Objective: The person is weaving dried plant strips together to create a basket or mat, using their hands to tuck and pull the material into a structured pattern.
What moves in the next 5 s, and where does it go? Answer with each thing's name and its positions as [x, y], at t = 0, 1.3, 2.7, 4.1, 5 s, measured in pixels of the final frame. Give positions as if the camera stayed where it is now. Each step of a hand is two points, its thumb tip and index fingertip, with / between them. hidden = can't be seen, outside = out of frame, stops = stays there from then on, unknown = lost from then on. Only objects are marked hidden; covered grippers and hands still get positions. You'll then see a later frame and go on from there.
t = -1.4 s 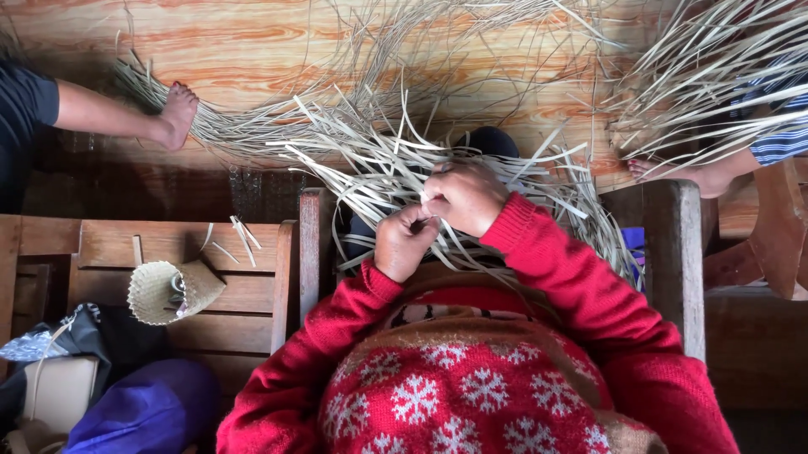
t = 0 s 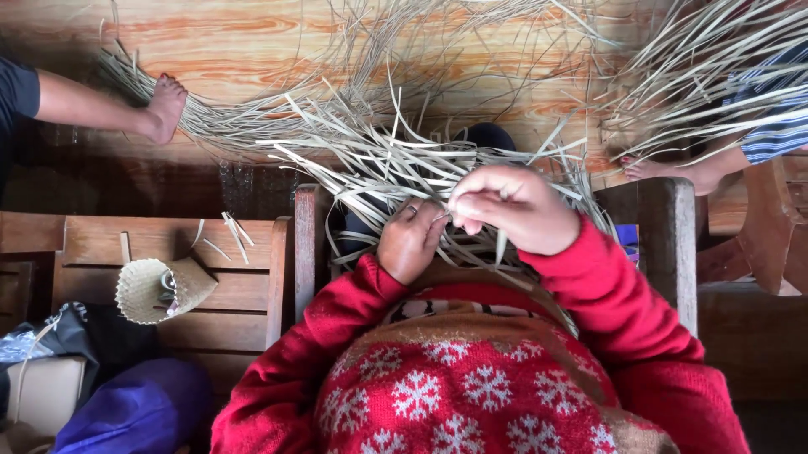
partly woven basket of dried plant strips: [423, 179] [424, 186] [436, 179] [443, 173] [448, 171]
left hand: [447, 215]/[439, 214] [437, 213]/[440, 205] [438, 207]/[440, 210] [443, 194]/[435, 209] [441, 184]/[441, 185]
right hand: [456, 203]/[451, 204] [426, 137]/[423, 146] [444, 237]/[449, 233] [466, 197]/[472, 190] [457, 215]/[467, 223]

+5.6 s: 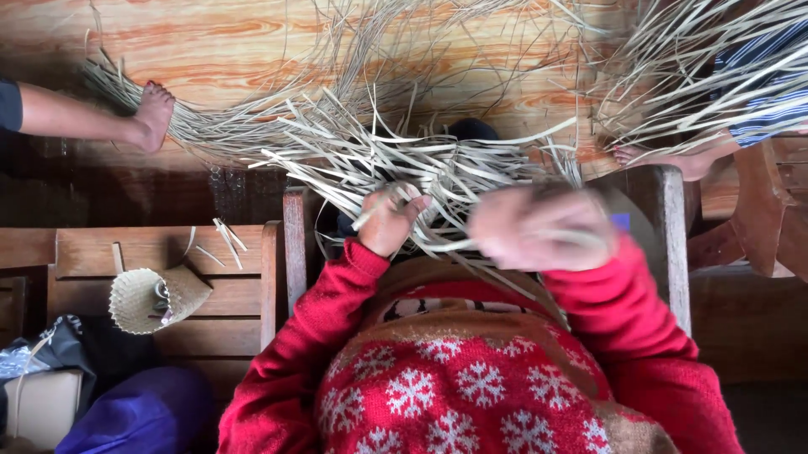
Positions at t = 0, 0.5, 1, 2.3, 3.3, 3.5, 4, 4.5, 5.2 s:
partly woven basket of dried plant strips: [434, 174] [430, 169] [439, 173] [434, 169] [417, 173] [406, 176] [411, 175] [416, 170] [439, 173]
left hand: [432, 196]/[417, 201] [425, 188]/[415, 200] [430, 210]/[424, 196] [435, 192]/[435, 195] [452, 212]/[431, 210] [450, 207]/[437, 205] [446, 207]/[433, 200] [433, 208]/[433, 205] [454, 198]/[443, 215]
right hand: [528, 251]/[522, 263] [427, 257]/[434, 254] [489, 290]/[482, 297] [446, 197]/[448, 199] [422, 182]/[432, 185] [401, 162]/[409, 168] [422, 190]/[425, 190] [431, 200]/[431, 190] [356, 282]/[345, 286]

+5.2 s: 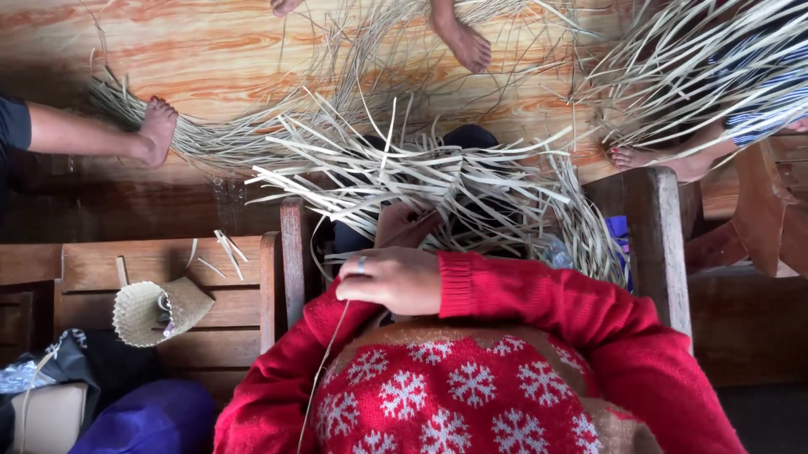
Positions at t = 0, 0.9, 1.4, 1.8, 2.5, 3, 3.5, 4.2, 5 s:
partly woven basket of dried plant strips: [432, 179] [431, 170] [420, 169] [417, 174] [418, 183] [404, 168] [418, 165] [421, 175] [420, 177]
left hand: [448, 203]/[438, 220] [422, 198]/[413, 213] [395, 186]/[368, 182] [398, 185]/[377, 182] [389, 234]/[382, 237] [389, 230]/[380, 222] [412, 226]/[397, 205] [432, 230]/[433, 233] [433, 232]/[425, 228]
right hand: [350, 288]/[340, 293] [345, 291]/[340, 286] [399, 220]/[388, 215] [398, 239]/[413, 230] [418, 229]/[434, 231] [403, 251]/[418, 235] [424, 244]/[436, 229] [436, 222]/[418, 211] [440, 218]/[433, 212]

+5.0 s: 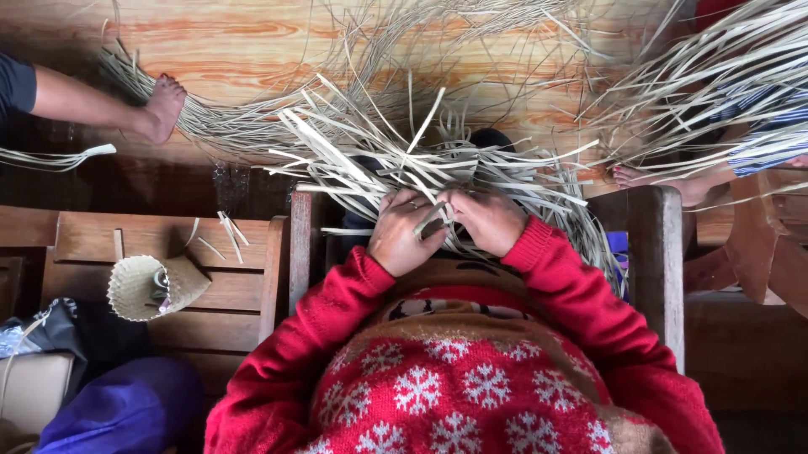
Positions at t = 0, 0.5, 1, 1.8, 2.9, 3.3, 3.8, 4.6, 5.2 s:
partly woven basket of dried plant strips: [436, 174] [442, 173] [448, 173] [452, 172] [452, 175] [452, 175] [453, 175] [453, 178] [446, 175]
left hand: [443, 230]/[436, 224] [446, 213]/[443, 217] [444, 214]/[447, 211] [438, 204]/[440, 202] [436, 210]/[436, 210] [437, 217]/[438, 211] [445, 211]/[442, 213] [442, 221]/[441, 216] [440, 229]/[431, 224]
right hand: [452, 216]/[446, 209] [448, 206]/[451, 204] [453, 234]/[451, 237] [454, 215]/[453, 215] [443, 227]/[443, 227] [440, 229]/[440, 225] [445, 227]/[443, 228] [449, 226]/[444, 228] [441, 217]/[438, 227]

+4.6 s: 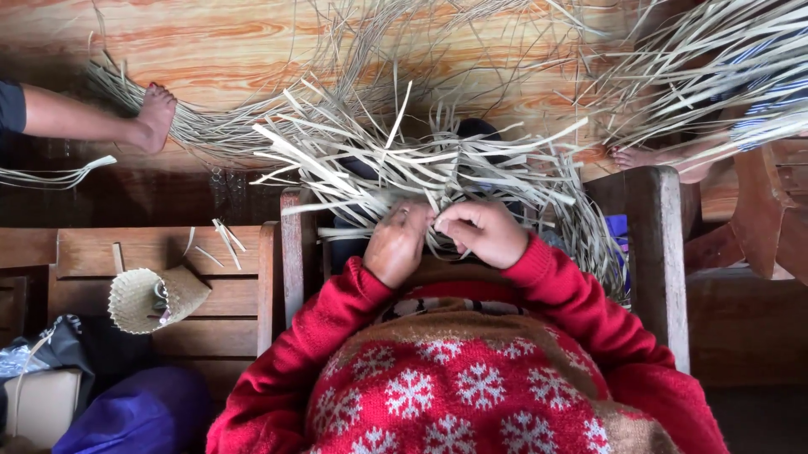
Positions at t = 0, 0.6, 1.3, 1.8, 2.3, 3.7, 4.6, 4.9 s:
partly woven basket of dried plant strips: [442, 174] [435, 171] [421, 171] [417, 175] [411, 175] [414, 172] [429, 172] [434, 175]
left hand: [434, 218]/[433, 214] [434, 226]/[425, 221] [433, 208]/[434, 204] [427, 207]/[427, 208] [407, 194]/[411, 195] [411, 207]/[414, 213] [419, 205]/[423, 206] [423, 207]/[430, 202]
right hand: [441, 224]/[436, 226] [431, 215]/[429, 226] [426, 195]/[421, 184] [415, 185]/[418, 184] [420, 184]/[411, 176] [422, 189]/[402, 178] [432, 214]/[446, 215] [456, 192]/[461, 195]

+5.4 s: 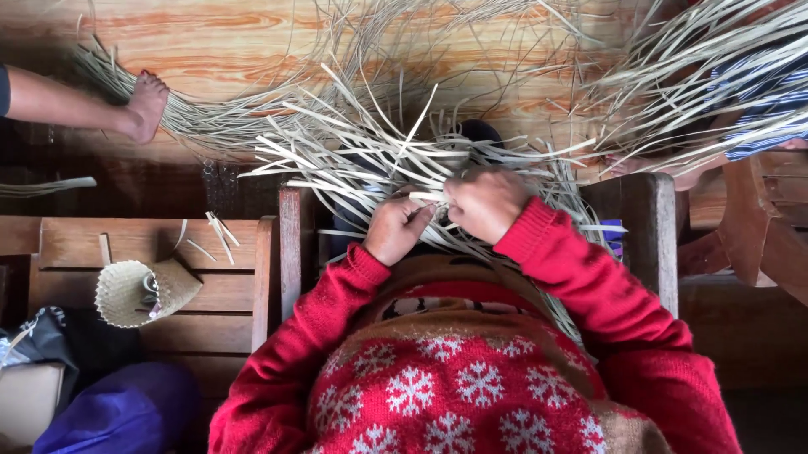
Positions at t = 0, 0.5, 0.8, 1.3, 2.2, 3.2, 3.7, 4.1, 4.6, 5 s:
partly woven basket of dried plant strips: [436, 173] [423, 177] [425, 182] [416, 171] [419, 171] [439, 164] [422, 175] [422, 176] [424, 169] [430, 177]
left hand: [436, 209]/[440, 208] [433, 212]/[431, 211] [434, 199]/[427, 209] [426, 191]/[420, 189] [430, 198]/[419, 172] [416, 179]/[406, 190] [418, 182]/[420, 183] [425, 208]/[423, 216] [436, 215]/[435, 222] [438, 215]/[444, 217]
right hand: [452, 212]/[460, 213] [419, 206]/[424, 184] [472, 143]/[456, 136] [429, 189]/[423, 184] [427, 196]/[438, 192] [341, 279]/[331, 276] [441, 179]/[417, 125] [437, 193]/[410, 161] [437, 202]/[430, 203] [447, 218]/[454, 218]

